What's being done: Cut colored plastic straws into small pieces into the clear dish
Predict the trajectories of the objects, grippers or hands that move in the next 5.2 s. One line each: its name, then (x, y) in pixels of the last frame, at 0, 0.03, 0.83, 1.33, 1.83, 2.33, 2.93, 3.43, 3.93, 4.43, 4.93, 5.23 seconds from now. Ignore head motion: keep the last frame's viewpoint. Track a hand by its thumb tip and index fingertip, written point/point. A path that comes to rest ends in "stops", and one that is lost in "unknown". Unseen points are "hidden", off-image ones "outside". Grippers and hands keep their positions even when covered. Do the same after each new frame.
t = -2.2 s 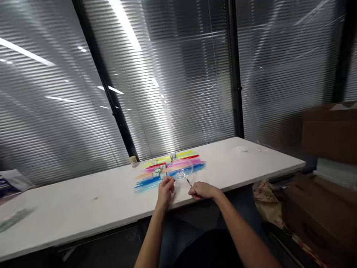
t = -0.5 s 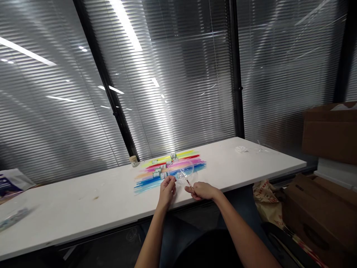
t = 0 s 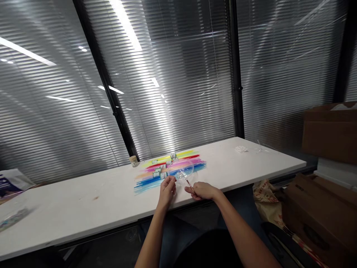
right hand: (183, 189)/(199, 199) (183, 189)/(199, 199) (185, 191)/(200, 199) (187, 188)/(200, 198) (185, 182)/(200, 196) (184, 189)/(199, 198) (183, 190)/(199, 199) (183, 189)/(199, 199) (183, 186)/(200, 198) (186, 186)/(200, 198) (185, 182)/(200, 197) (184, 186)/(200, 199)

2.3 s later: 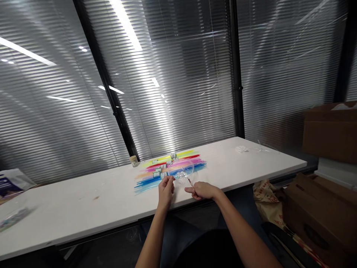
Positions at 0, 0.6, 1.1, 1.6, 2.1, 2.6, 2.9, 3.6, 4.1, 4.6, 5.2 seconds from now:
right hand: (184, 189)/(199, 198) (183, 189)/(199, 199) (183, 189)/(199, 199) (184, 185)/(200, 198) (186, 186)/(200, 198) (186, 182)/(200, 197) (184, 186)/(200, 198) (183, 186)/(199, 199) (183, 189)/(198, 200) (192, 195)/(199, 200) (186, 197)/(198, 201)

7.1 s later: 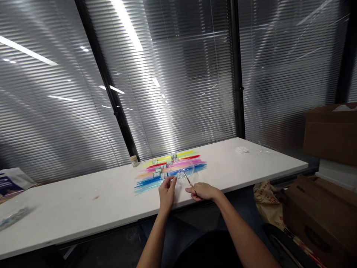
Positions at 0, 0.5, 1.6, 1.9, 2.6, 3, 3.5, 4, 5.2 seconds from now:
right hand: (184, 189)/(200, 199) (183, 187)/(199, 200) (183, 188)/(199, 200) (184, 190)/(199, 200) (188, 194)/(201, 200) (185, 185)/(200, 198) (184, 188)/(200, 199) (191, 199)/(199, 202) (191, 199)/(199, 203)

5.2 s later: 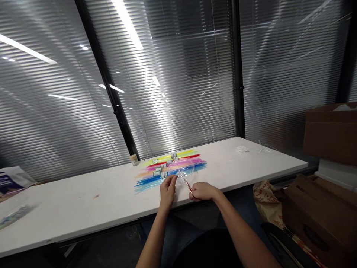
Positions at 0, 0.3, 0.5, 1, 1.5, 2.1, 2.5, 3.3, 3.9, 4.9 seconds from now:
metal scissors with copper handles: (188, 185) (188, 186) (189, 185) (194, 180) stops
right hand: (191, 198)/(199, 202) (191, 197)/(199, 201) (193, 196)/(201, 200) (199, 193)/(206, 198) (198, 193)/(205, 198) (197, 192)/(204, 197) (196, 190)/(203, 196) (198, 192)/(204, 197) (197, 192)/(204, 195) (193, 189)/(203, 193)

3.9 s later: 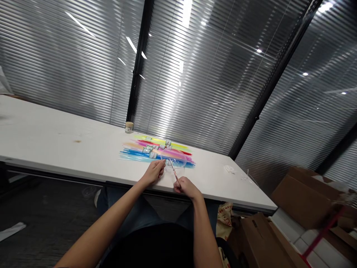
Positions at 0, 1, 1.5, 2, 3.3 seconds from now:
left hand: (166, 160)/(161, 169) (166, 161)/(166, 162) stops
right hand: (176, 186)/(181, 191) (174, 181)/(180, 189) (173, 176)/(180, 188) unknown

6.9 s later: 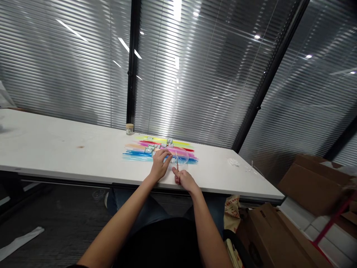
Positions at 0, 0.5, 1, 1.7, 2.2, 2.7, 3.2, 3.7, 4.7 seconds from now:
metal scissors with copper handles: (177, 166) (177, 166) (177, 167) (177, 167) (176, 169) (178, 166) (205, 154) (199, 155) (198, 159)
left hand: (171, 155)/(172, 157) (173, 156)/(174, 158) (172, 157)/(174, 158) (173, 156)/(174, 158) (173, 156)/(174, 158) (172, 156)/(172, 157) (172, 156)/(172, 158) (170, 154)/(171, 154) (162, 151)/(162, 149)

